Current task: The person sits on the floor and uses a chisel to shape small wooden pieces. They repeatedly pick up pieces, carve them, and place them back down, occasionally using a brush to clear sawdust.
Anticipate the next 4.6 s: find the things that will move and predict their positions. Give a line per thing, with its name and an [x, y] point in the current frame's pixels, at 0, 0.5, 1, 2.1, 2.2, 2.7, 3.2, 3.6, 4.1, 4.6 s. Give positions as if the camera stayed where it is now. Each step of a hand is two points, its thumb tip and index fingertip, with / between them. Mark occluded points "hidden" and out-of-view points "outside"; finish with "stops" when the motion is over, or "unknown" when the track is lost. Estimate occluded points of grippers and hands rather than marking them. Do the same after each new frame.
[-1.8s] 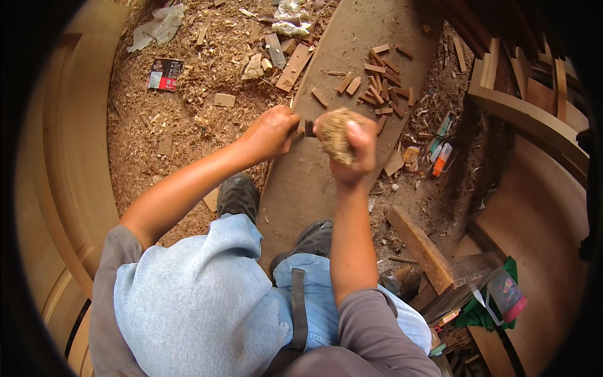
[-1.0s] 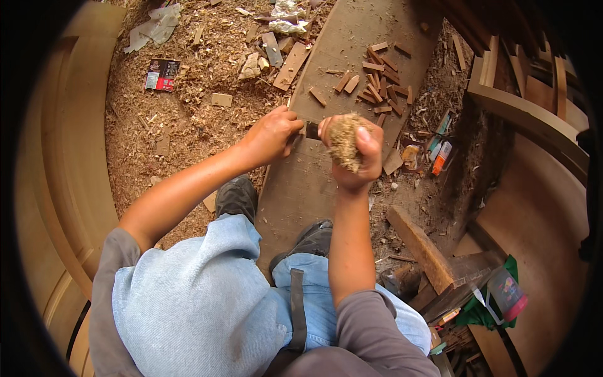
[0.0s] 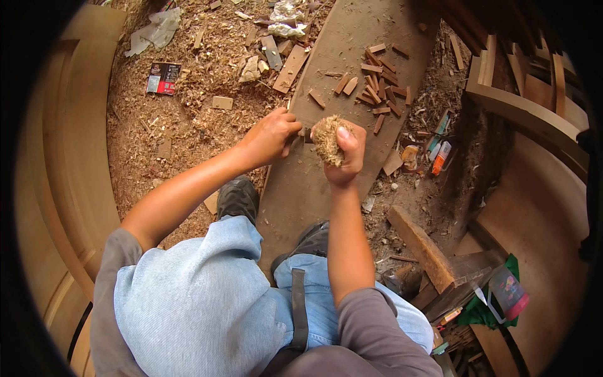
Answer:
chisel with frayed wooden handle: [321, 137] [327, 135] [335, 134] [335, 134] [323, 136] [326, 136] [330, 136] [323, 136] [319, 136] [324, 135]
right hand: [345, 131]/[322, 140] [349, 133]/[326, 137] [357, 129]/[335, 140] [348, 130]/[331, 125] [344, 129]/[327, 124] [349, 130]/[324, 140] [352, 133]/[324, 132] [348, 129]/[323, 131] [346, 129]/[325, 139] [346, 133]/[318, 133]

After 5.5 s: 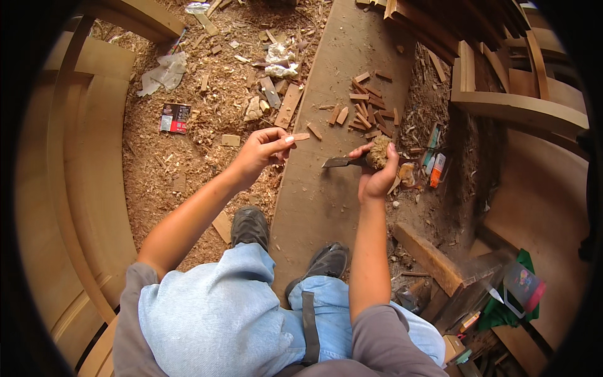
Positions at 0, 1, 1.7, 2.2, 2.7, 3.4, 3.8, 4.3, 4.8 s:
chisel with frayed wooden handle: [358, 160] [328, 189] [335, 146] [347, 152] [347, 155] [301, 161] [300, 162] [296, 160] [374, 128]
small flat wooden peg: [298, 138] [293, 128] [302, 137] [309, 148] [304, 158] [280, 114] [277, 109] [272, 110] [249, 129]
left hand: [292, 137]/[291, 147] [279, 134]/[294, 137] [290, 153]/[298, 135] [293, 159]/[304, 139] [302, 165]/[302, 162] [272, 118]/[273, 115] [273, 115]/[277, 110] [272, 116]/[272, 121] [258, 133]/[257, 138]
right hand: [391, 145]/[368, 146] [320, 204]/[327, 198] [314, 154]/[323, 130] [317, 152]/[340, 128] [322, 153]/[332, 133] [291, 167]/[304, 121] [292, 165]/[297, 126] [294, 168]/[294, 134] [382, 109]/[390, 89]

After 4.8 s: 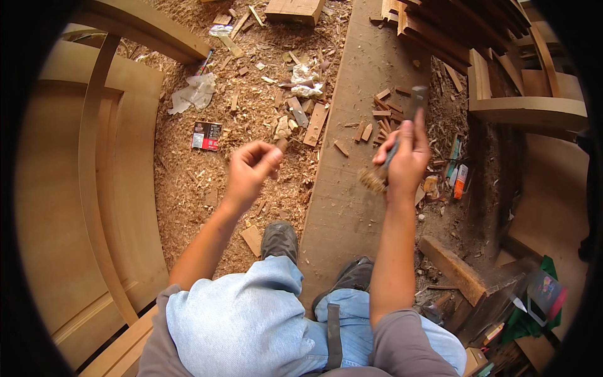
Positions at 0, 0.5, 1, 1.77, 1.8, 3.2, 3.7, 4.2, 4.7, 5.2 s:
chisel with frayed wooden handle: [396, 143] [312, 174] [381, 140] [307, 177] [306, 176] [353, 148] [315, 181] [309, 178] [303, 182] [354, 169]
small flat wooden peg: [280, 147] [284, 127] [294, 172] [279, 137] [279, 137] [289, 155] [284, 138] [287, 143] [285, 141] [281, 150]
left hand: [288, 151]/[288, 155] [281, 132]/[283, 135] [294, 167]/[292, 170] [282, 141]/[281, 143] [282, 142]/[281, 143] [284, 153]/[276, 157] [279, 141]/[280, 145] [285, 149]/[281, 151] [283, 144]/[278, 148] [278, 154]/[280, 167]
right hand: [402, 124]/[409, 104] [303, 182]/[303, 149] [381, 121]/[389, 106] [301, 180]/[302, 150] [303, 173]/[306, 144] [358, 127]/[370, 119] [307, 186]/[306, 157] [302, 183]/[303, 157] [296, 184]/[297, 165] [350, 155]/[360, 134]

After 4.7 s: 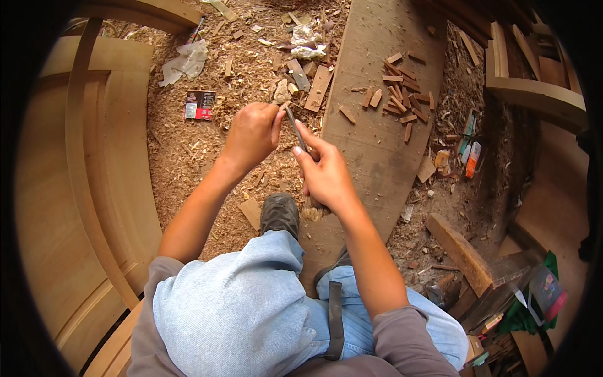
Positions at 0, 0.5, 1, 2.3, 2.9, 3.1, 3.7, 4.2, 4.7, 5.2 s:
chisel with frayed wooden handle: [304, 152] [362, 139] [311, 151] [316, 148] [331, 155] [318, 151] [373, 121] [311, 154] [313, 152] [366, 120]
small flat wooden peg: [284, 107] [279, 116] [284, 109] [293, 104] [287, 107] [290, 105] [297, 145] [281, 113] [282, 113] [272, 139]
left hand: [281, 110]/[275, 114] [275, 121]/[278, 135] [280, 112]/[283, 129] [290, 107]/[292, 119] [281, 110]/[286, 127] [294, 111]/[295, 120] [298, 145]/[288, 149] [286, 120]/[283, 129] [287, 121]/[283, 130] [280, 144]/[274, 154]
right hand: [296, 154]/[298, 132] [356, 123]/[368, 99] [306, 160]/[303, 133] [306, 151]/[307, 124] [320, 151]/[323, 119] [308, 154]/[308, 125] [359, 106]/[373, 91] [305, 161]/[301, 134] [308, 160]/[305, 132] [357, 105]/[366, 80]

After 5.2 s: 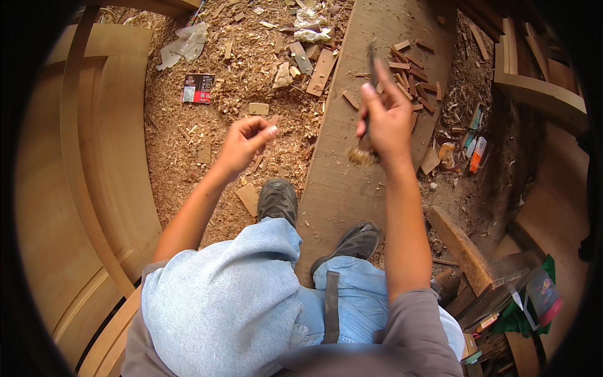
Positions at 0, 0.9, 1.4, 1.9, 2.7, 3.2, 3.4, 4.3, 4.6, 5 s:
chisel with frayed wooden handle: [370, 106] [305, 140] [316, 139] [302, 132] [311, 139] [379, 123] [333, 144] [387, 96] [351, 129] [304, 140]
small flat wooden peg: [271, 123] [276, 99] [272, 97] [273, 94] [280, 98] [272, 116] [279, 96] [281, 139] [257, 91] [276, 99]
left hand: [280, 128]/[273, 138] [283, 107]/[275, 116] [275, 107]/[267, 117] [284, 105]/[274, 113] [284, 107]/[279, 113] [274, 122]/[274, 131] [275, 105]/[283, 114] [272, 126]/[264, 135] [251, 98]/[251, 113] [272, 104]/[270, 120]
right hand: [361, 90]/[372, 65] [303, 131]/[308, 106] [311, 145]/[309, 116] [301, 128]/[300, 108] [307, 147]/[304, 119] [374, 105]/[384, 84] [322, 133]/[328, 103] [386, 79]/[383, 77] [342, 119]/[350, 91] [296, 147]/[297, 118]

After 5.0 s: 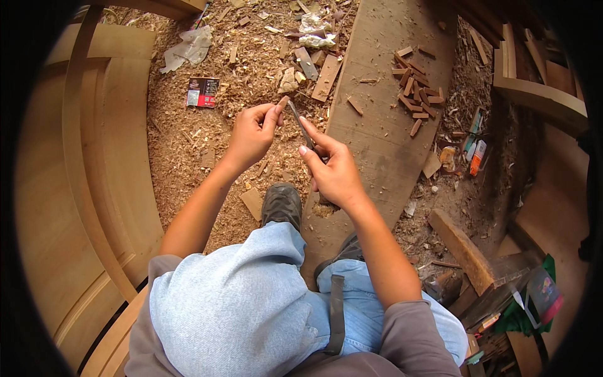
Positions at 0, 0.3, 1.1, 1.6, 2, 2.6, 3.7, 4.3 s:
chisel with frayed wooden handle: [310, 145] [312, 135] [324, 145] [406, 92] [326, 148] [337, 147] [414, 184] [426, 198]
small flat wooden peg: [282, 104] [289, 96] [288, 104] [277, 141] [278, 98] [298, 153] [352, 107] [348, 107]
left hand: [278, 109]/[276, 125] [287, 103]/[285, 115] [284, 108]/[282, 130] [280, 138]/[273, 158] [271, 102]/[272, 125] [299, 154]/[292, 169] [347, 111]/[336, 100] [340, 104]/[336, 93]
right hand: [303, 152]/[303, 124] [313, 132]/[317, 111] [316, 151]/[312, 122] [404, 75]/[411, 60] [314, 155]/[317, 117] [340, 118]/[353, 91] [415, 193]/[410, 169] [443, 218]/[422, 193]

